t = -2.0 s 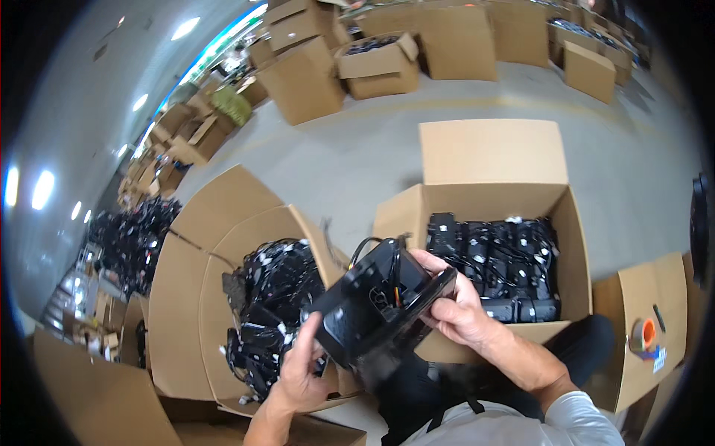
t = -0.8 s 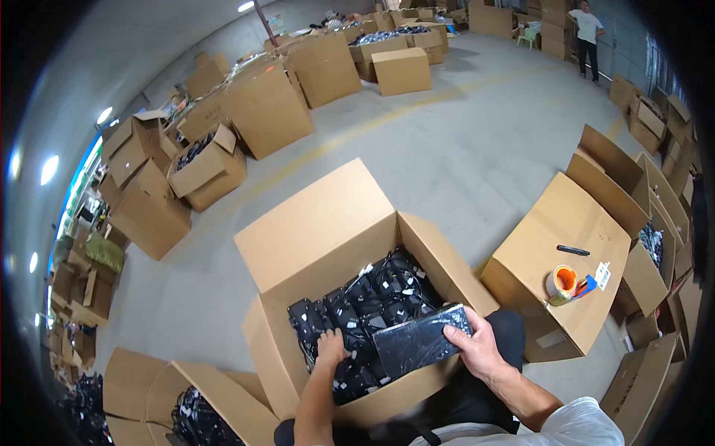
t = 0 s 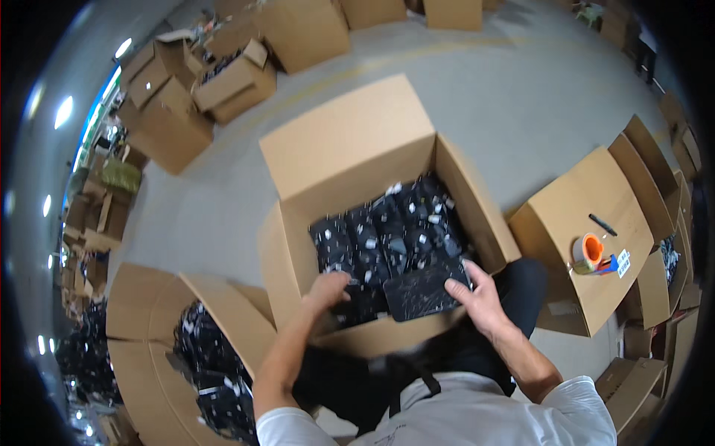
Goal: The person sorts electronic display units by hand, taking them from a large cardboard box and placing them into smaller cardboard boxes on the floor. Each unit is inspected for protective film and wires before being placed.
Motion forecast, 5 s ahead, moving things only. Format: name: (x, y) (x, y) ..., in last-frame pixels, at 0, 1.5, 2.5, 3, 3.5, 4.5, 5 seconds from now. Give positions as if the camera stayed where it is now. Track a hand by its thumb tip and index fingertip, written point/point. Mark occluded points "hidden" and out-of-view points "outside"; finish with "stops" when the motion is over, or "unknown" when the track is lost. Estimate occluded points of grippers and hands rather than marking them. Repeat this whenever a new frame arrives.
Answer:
stacked pair of black display units: (427, 290) (379, 332) (325, 181) (377, 225) (348, 221) stops
left hand: (345, 296)/(344, 280) (401, 332)/(364, 302) (354, 250)/(355, 243) (340, 256)/(333, 242) (327, 255)/(322, 244) (226, 396)/(213, 389) (211, 390)/(208, 382)
right hand: (447, 283)/(448, 265) (443, 277)/(428, 284) (383, 176)/(377, 174) (388, 228)/(398, 233) (357, 231)/(364, 236) (388, 245)/(394, 243) (241, 371)/(238, 361)

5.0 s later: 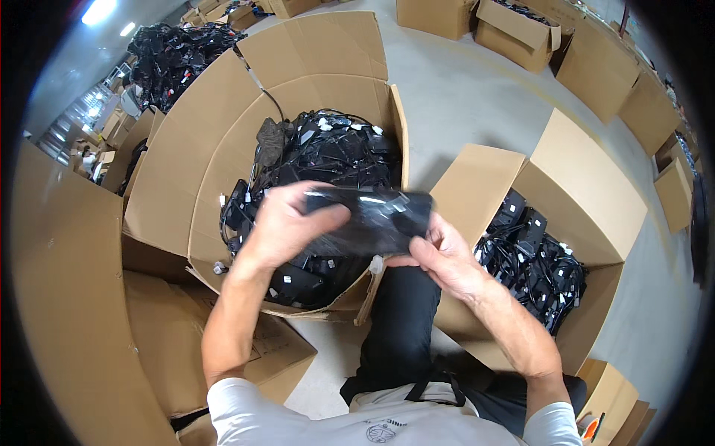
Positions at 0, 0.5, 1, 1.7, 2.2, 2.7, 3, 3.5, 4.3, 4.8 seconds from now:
black display unit with cable: (369, 221) (540, 244) (575, 262) (565, 271) (637, 266) (579, 250) (546, 241) (553, 247) stops
black display unit with cable: (293, 284) (299, 284) (289, 270) (517, 288) (605, 267) (570, 243) (538, 235) (546, 241) stops
black display unit with cable: hidden hidden hidden hidden hidden hidden hidden (288, 194) (304, 155) (555, 268)
left hand: (333, 210)/(334, 197) (292, 297)/(282, 279) (290, 283)/(285, 272) (477, 272)/(458, 219) (538, 288)/(543, 271) (563, 188)/(557, 176) (346, 162)/(342, 150) (287, 211)/(277, 216) (271, 133)/(281, 125) (300, 181)/(295, 167)
right hand: (414, 239)/(401, 220) (564, 257)/(551, 243) (548, 279)/(545, 258) (542, 289)/(528, 263) (607, 280)/(609, 257) (572, 255)/(565, 254) (536, 249)/(531, 251) (551, 266)/(552, 273) (488, 238)/(486, 227) (564, 296)/(565, 269)

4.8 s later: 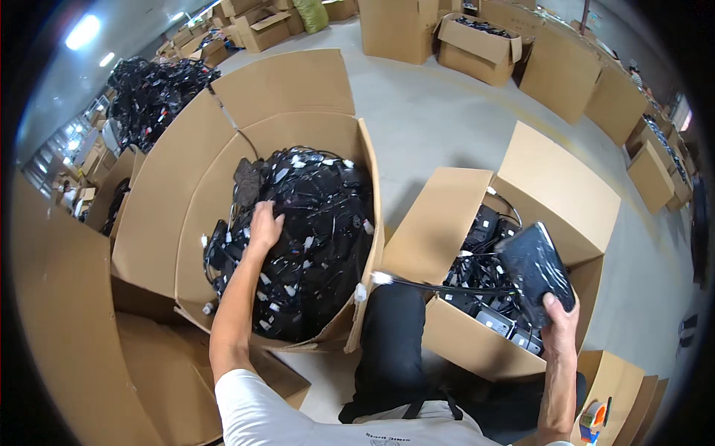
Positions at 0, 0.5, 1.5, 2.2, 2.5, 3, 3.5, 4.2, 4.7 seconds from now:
black display unit with cable: (535, 273) (521, 293) (557, 323) (586, 237) (550, 265) (557, 272) stops
black display unit with cable: hidden (257, 216) (537, 343) (575, 238) (543, 261) (549, 267) stops
black display unit with cable: hidden hidden hidden hidden hidden hidden hidden (292, 195) (327, 242)
left hand: (289, 215)/(284, 202) (264, 245)/(260, 238) (501, 348)/(507, 318) (528, 269)/(527, 259) (459, 195)/(459, 170) (285, 215)/(279, 205) (316, 203)/(327, 193) (270, 216)/(265, 208) (268, 241)/(264, 225)
right hand: (547, 298)/(547, 273) (532, 314)/(533, 292) (543, 351)/(565, 308) (587, 259)/(579, 253) (549, 268)/(545, 273) (546, 280)/(538, 290) (542, 304)/(538, 309) (525, 294)/(522, 295) (354, 239)/(347, 232)

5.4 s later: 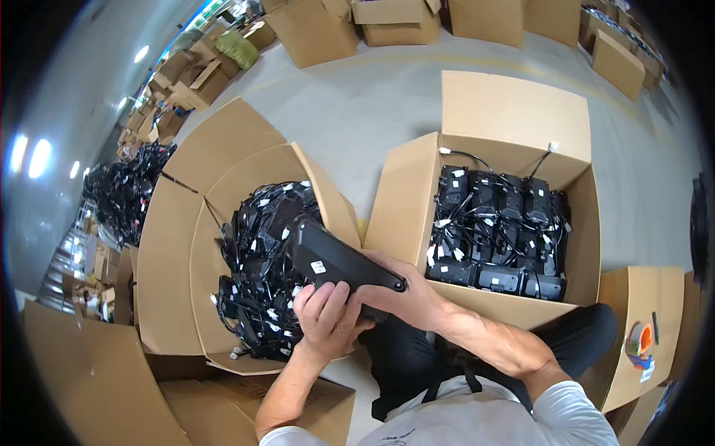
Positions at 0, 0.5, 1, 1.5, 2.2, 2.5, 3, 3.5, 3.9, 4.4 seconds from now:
black display unit with cable: (346, 265) (435, 253) (566, 200) (561, 206) stops
black display unit with cable: (346, 248) (451, 224) (578, 199) (568, 204) stops
black display unit with cable: hidden hidden hidden hidden (262, 215) (311, 231) (398, 270) (481, 255) (455, 256) (463, 288)
black display unit with cable: hidden hidden hidden hidden hidden hidden hidden (329, 243) (310, 265) (407, 312)
left hand: (370, 322)/(356, 294) (362, 213)/(370, 205) (418, 159)/(424, 154) (256, 234)/(251, 229) (258, 223)/(257, 218) (308, 245)/(306, 238) (291, 231)/(289, 221) (324, 251)/(315, 245) (309, 290)/(300, 278) (364, 331)/(346, 296)
right hand: (364, 282)/(354, 254) (436, 278)/(445, 235) (564, 204)/(568, 214) (571, 212)/(566, 223) (416, 237)/(418, 214) (341, 252)/(362, 210) (398, 299)/(404, 267) (467, 291)/(476, 250) (467, 294)/(475, 255) (488, 285)/(482, 263)

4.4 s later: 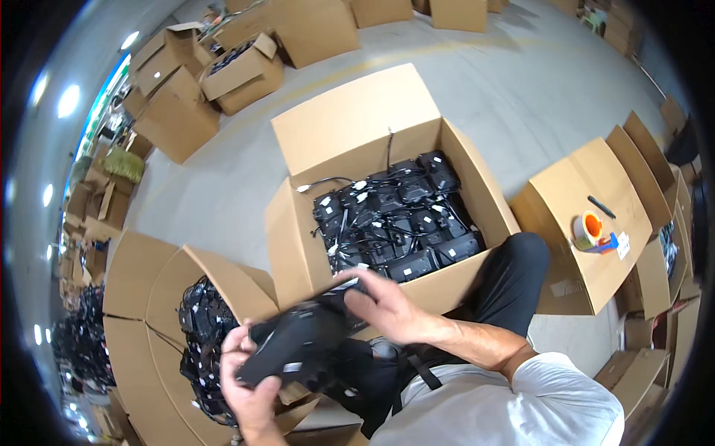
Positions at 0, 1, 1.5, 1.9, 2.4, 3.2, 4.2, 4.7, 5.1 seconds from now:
black display unit with cable: (318, 310) (368, 213) (460, 219) (453, 215) stops
black display unit with cable: (290, 349) (356, 234) (451, 224) (447, 221) stops
black display unit with cable: hidden hidden hidden hidden (204, 322) (231, 295) (342, 260) (392, 169) (411, 220)
black display unit with cable: hidden hidden hidden hidden hidden hidden (344, 284) (376, 209) (399, 226)
left hand: (271, 376)/(245, 355) (364, 237)/(355, 223) (457, 221)/(454, 220) (452, 215)/(436, 209) (207, 322)/(190, 323) (196, 296)/(206, 287) (326, 320)/(313, 289) (391, 229)/(379, 203) (407, 221)/(406, 219)
right hand: (349, 295)/(338, 278) (429, 306)/(414, 278) (463, 177)/(452, 158) (470, 180)/(461, 170) (477, 174)/(470, 164) (242, 310)/(240, 286) (363, 284)/(358, 259) (406, 192)/(401, 135) (453, 188)/(448, 182)

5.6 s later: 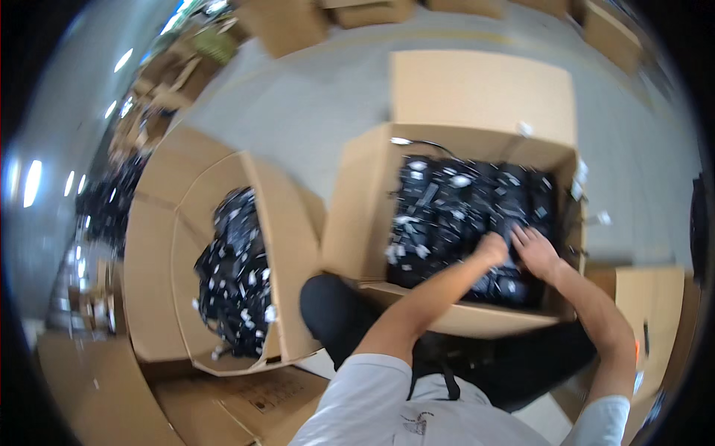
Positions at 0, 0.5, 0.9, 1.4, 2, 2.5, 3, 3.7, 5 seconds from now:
black display unit with cable: hidden hidden hidden (278, 200) (210, 234) (305, 247) (422, 200) (447, 243) (472, 198)
black display unit with cable: hidden hidden hidden hidden hidden hidden (252, 292) (416, 269) (456, 207)
left hand: (506, 250)/(496, 248) (250, 217)/(252, 219) (292, 207)/(281, 194) (275, 205)/(273, 200) (206, 257)/(202, 236) (243, 268)/(256, 270) (252, 298)/(254, 297) (339, 247)/(352, 223) (465, 211)/(458, 194)
right hand: (519, 262)/(513, 235) (542, 248)/(539, 218) (526, 273)/(525, 244) (531, 290)/(534, 262) (349, 267)/(342, 227) (310, 271)/(312, 253) (419, 224)/(422, 206) (436, 304)/(439, 252) (505, 261)/(496, 241)

